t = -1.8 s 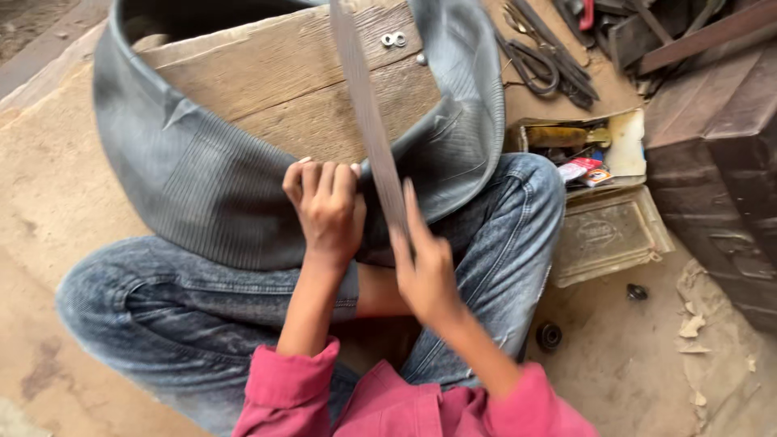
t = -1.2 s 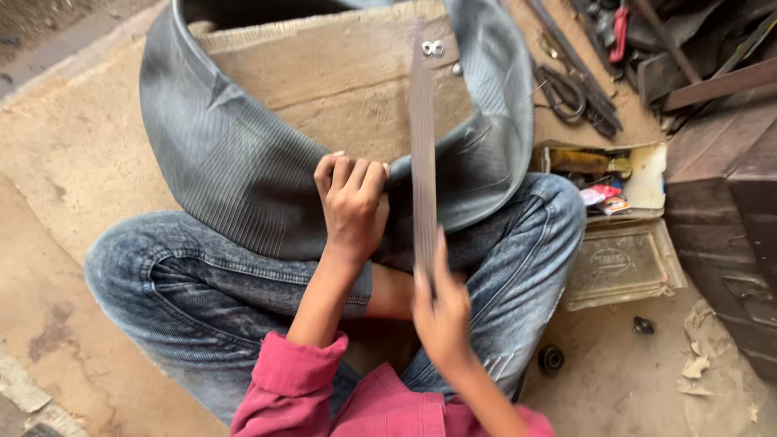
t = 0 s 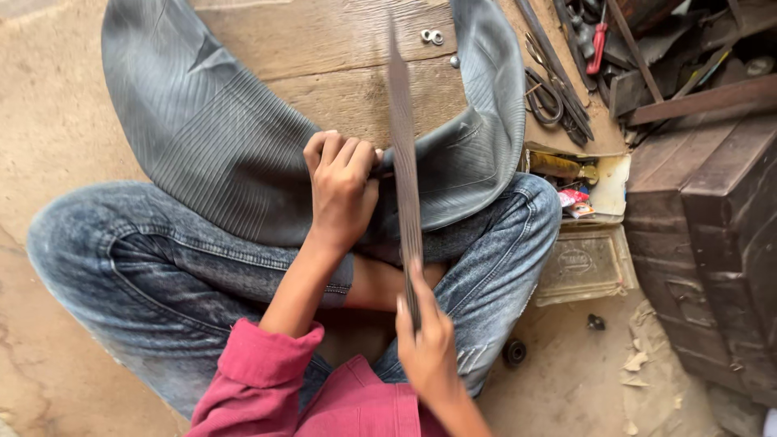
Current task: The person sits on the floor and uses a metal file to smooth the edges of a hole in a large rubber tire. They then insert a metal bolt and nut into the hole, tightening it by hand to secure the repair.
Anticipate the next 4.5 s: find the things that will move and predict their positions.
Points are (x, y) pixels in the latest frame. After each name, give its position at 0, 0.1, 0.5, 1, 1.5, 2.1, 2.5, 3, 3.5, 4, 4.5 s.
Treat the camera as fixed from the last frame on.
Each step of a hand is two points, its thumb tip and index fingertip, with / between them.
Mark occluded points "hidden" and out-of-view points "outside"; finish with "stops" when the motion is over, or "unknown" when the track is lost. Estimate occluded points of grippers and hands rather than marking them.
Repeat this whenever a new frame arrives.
long metal file: (406, 176) (412, 210) (396, 84) (408, 98) (400, 142) (399, 111) (419, 220) (417, 229) (426, 219) (416, 150) (412, 112)
left hand: (368, 170)/(373, 162) (368, 170)/(375, 160) (373, 173)/(373, 161) (371, 173)/(375, 161) (371, 165)/(373, 156) (375, 171)/(375, 165) (376, 165)/(382, 136) (382, 161)/(379, 145) (383, 160)/(377, 152) (392, 164)/(370, 157) (400, 163)/(370, 160)
right hand: (403, 304)/(417, 266) (402, 336)/(416, 303) (399, 205)/(412, 194) (402, 210)/(413, 205) (399, 253)/(408, 245) (394, 231)/(404, 219) (417, 318)/(442, 281) (430, 336)/(453, 304) (430, 328)/(453, 300) (426, 275)/(440, 246) (420, 224)/(432, 201)

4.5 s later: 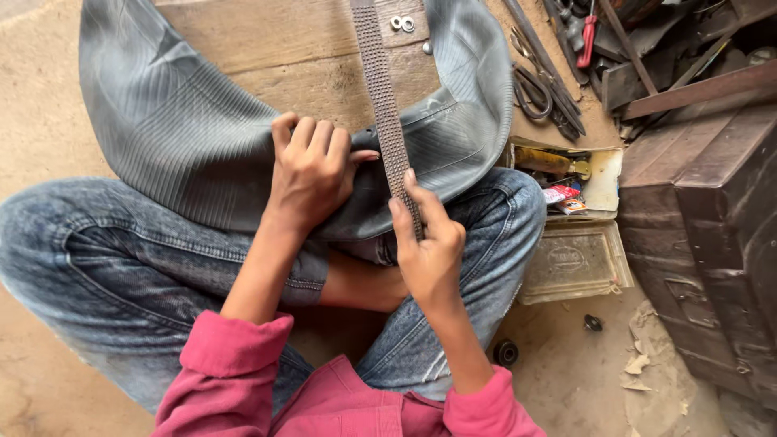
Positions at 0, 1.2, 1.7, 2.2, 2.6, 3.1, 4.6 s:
grey rubber inner tube: (225, 152) (225, 150) (223, 149) (234, 153) (272, 184) (255, 174) (238, 172)
long metal file: (382, 97) (377, 104) (374, 86) (598, 307) (534, 374) (526, 362) hidden
left hand: (374, 150)/(343, 149) (362, 150)/(356, 131) (361, 157)/(358, 139) (375, 165)/(357, 138) (365, 165)/(351, 142) (368, 167)/(354, 139) (348, 139)/(336, 130)
right hand: (397, 212)/(409, 188) (407, 216)/(416, 189) (397, 221)/(408, 197) (548, 426)/(569, 420) (488, 430)/(501, 434) (472, 404)/(481, 414) outside

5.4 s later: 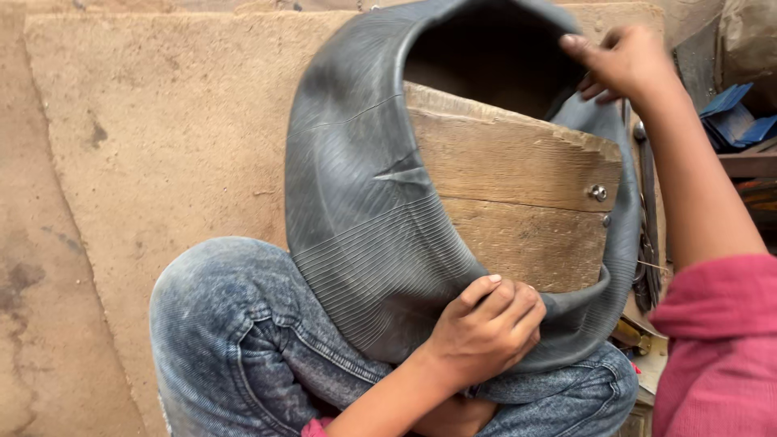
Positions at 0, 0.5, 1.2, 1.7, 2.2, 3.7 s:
grey rubber inner tube: (401, 273) (385, 261) (435, 313) (492, 278) (493, 274) (420, 253)
left hand: (537, 317)/(531, 299) (546, 290)/(527, 283) (537, 296)/(518, 294) (497, 217)/(456, 251) (499, 211)/(462, 233) (546, 294)/(543, 252)
right hand: (573, 39)/(591, 66) (618, 136)/(564, 138) (633, 252)/(614, 271) unknown

